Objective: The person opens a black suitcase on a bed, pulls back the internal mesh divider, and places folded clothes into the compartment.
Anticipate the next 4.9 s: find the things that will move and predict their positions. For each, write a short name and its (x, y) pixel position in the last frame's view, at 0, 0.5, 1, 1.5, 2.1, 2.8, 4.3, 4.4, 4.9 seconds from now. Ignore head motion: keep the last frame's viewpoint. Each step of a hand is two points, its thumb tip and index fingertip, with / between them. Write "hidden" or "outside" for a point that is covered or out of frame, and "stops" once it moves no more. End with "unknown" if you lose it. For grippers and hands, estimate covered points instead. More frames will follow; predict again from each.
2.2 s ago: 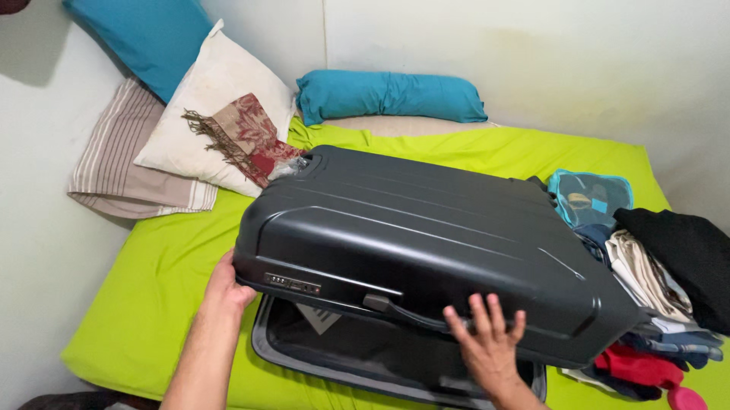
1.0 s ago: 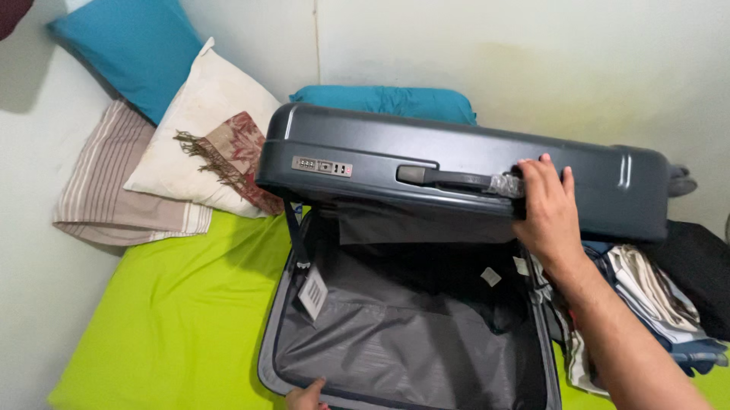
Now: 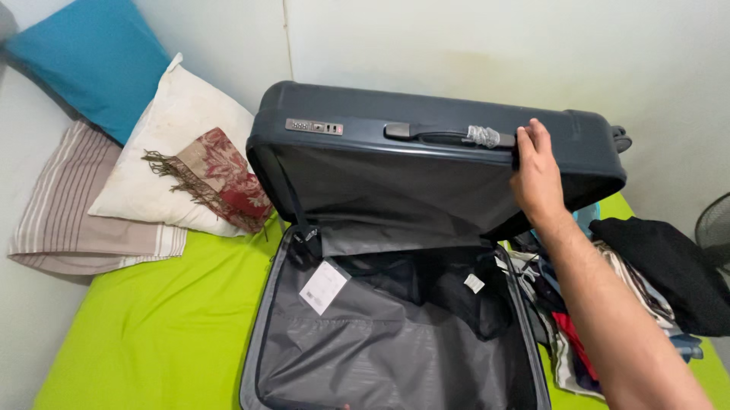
black hard-shell suitcase: (411, 245) (407, 236) (413, 231) (415, 228) (413, 226) (404, 227) stops
left hand: (323, 384)/(301, 401) (303, 322)/(274, 314) (272, 174)/(246, 156) (261, 167)/(257, 168) (261, 161)/(259, 159) (305, 188)/(296, 180) (280, 252)/(276, 238) stops
right hand: (525, 170)/(520, 129) (515, 154)/(511, 122) (520, 157)/(517, 124) (532, 180)/(553, 139) (544, 206)/(552, 192) (529, 194)/(537, 187) (508, 188)/(514, 187) (508, 189)/(515, 186) (501, 188)/(510, 187)

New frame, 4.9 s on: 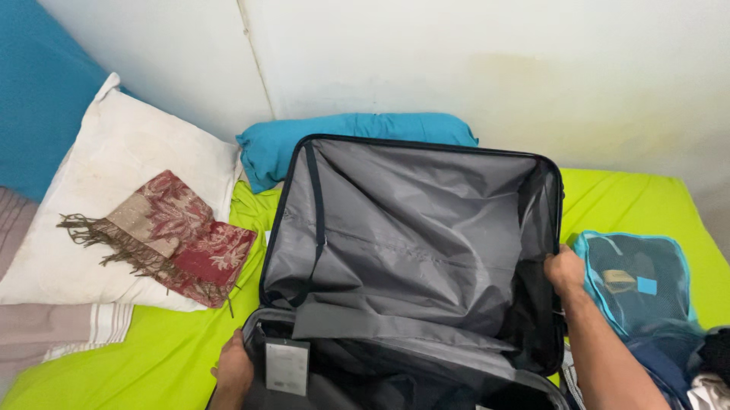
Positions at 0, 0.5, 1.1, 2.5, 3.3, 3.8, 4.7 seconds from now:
black hard-shell suitcase: (405, 307) (408, 308) (403, 308) (397, 367) (408, 392) stops
left hand: (240, 353)/(239, 327) (238, 354)/(236, 329) (237, 358)/(236, 328) outside outside outside outside
right hand: (546, 249)/(558, 246) (542, 252)/(555, 249) (547, 263)/(551, 256) outside outside outside outside

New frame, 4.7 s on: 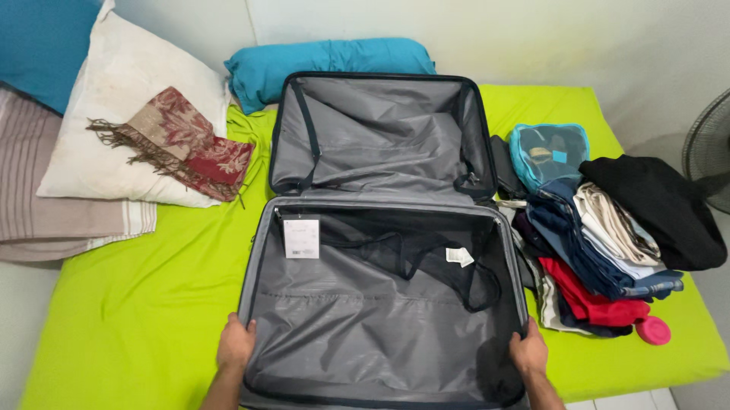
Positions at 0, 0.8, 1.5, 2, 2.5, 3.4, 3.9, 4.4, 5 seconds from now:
left hand: (254, 320)/(233, 314) (257, 308)/(252, 278) (248, 303)/(246, 280) (256, 330)/(246, 316) (274, 365)/(258, 350) (275, 244)/(270, 229) (272, 229)/(266, 209) (267, 226)/(254, 228) (262, 245)/(246, 245)
right hand: (511, 325)/(534, 305) (505, 314)/(519, 287) (521, 319)/(530, 307) (531, 308)/(542, 291) (530, 289)/(540, 276) (450, 313)/(455, 298) (461, 350)/(467, 331) (484, 388)/(533, 392) (495, 390)/(535, 386)

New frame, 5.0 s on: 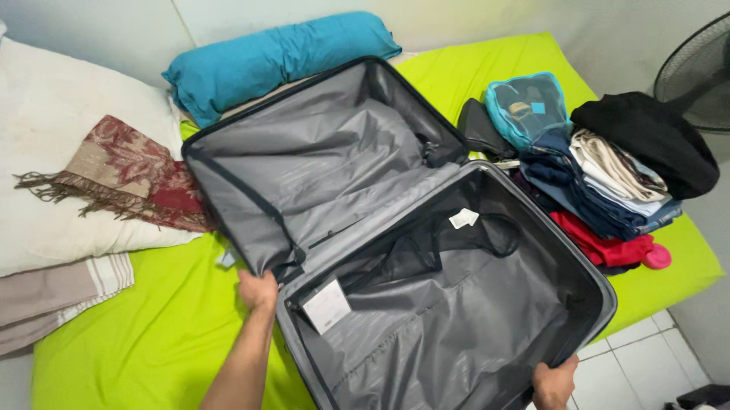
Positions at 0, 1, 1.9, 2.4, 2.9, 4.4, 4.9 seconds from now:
black hard-shell suitcase: (394, 233) (386, 249) (374, 259) (354, 271) (333, 275) (351, 285) (351, 285)
left hand: (267, 271)/(248, 275) (234, 294)/(210, 302) (216, 316)/(187, 301) (197, 357)/(163, 341) (201, 402)/(158, 402) outside (326, 322)/(316, 295)
right hand: (541, 362)/(576, 349) (556, 347)/(582, 343) (567, 358)/(582, 343) (562, 338)/(572, 317) (534, 260)/(533, 237) (485, 252)/(496, 216) (372, 285)/(366, 260)

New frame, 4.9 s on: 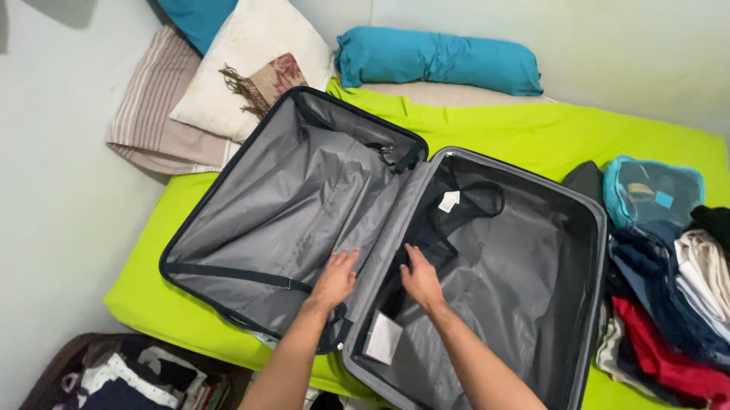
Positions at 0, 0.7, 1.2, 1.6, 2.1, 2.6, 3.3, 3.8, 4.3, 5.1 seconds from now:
black hard-shell suitcase: (388, 251) (384, 241) (387, 219) (386, 211) (379, 210) (372, 221) (368, 245) (368, 245) (367, 254) (364, 237)
left hand: (351, 275)/(355, 249) (273, 204)/(277, 181) (206, 201)/(200, 184) (207, 209)/(201, 200) (190, 216)/(179, 209) (173, 251)/(166, 242) (261, 249)/(245, 227) (369, 274)/(368, 253) (367, 285)/(371, 256) (366, 268)/(349, 235)
right hand: (403, 266)/(409, 244) (381, 243)/(405, 227) (382, 233)/(406, 232) (382, 231)/(406, 227) (387, 227)/(408, 220) (376, 224)/(393, 217) (417, 247)/(439, 233) (524, 296)/(532, 273) (547, 308)/(553, 279) (540, 310)/(548, 275)

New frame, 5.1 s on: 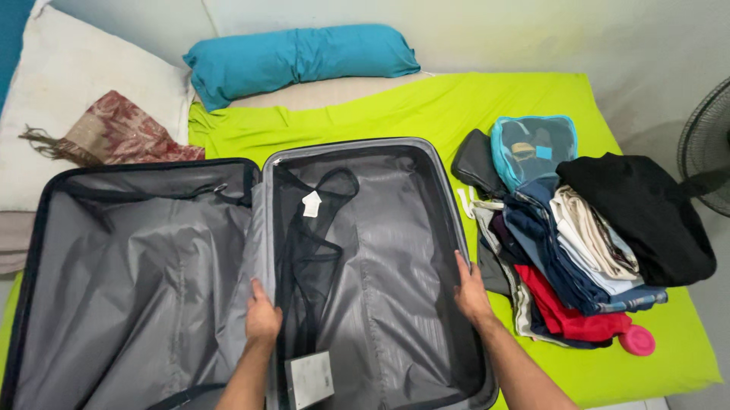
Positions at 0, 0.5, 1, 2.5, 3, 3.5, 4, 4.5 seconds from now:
black hard-shell suitcase: (262, 279) (259, 275) (278, 278) (287, 275) stops
black mesh divider: (310, 256) (310, 256) (310, 256) (334, 254) (339, 250) (333, 253) (334, 239) (339, 234)
small white packet: (311, 204) (311, 204) (311, 204) (311, 204) (311, 204) (311, 204) (340, 202) (344, 209)
left hand: (277, 309)/(249, 280) (271, 306)/(257, 295) (286, 305)/(279, 292) (361, 290)/(348, 280) (374, 290)/(369, 282) (372, 329)/(368, 318) (331, 282)/(332, 274) (333, 274)/(332, 268)
right hand: (459, 290)/(456, 253) (464, 276)/(472, 257) (490, 285)/(494, 265) (439, 304)/(435, 291) (416, 287)/(412, 277) (377, 248)/(372, 239) (354, 219)/(343, 202) (353, 232)/(339, 214)

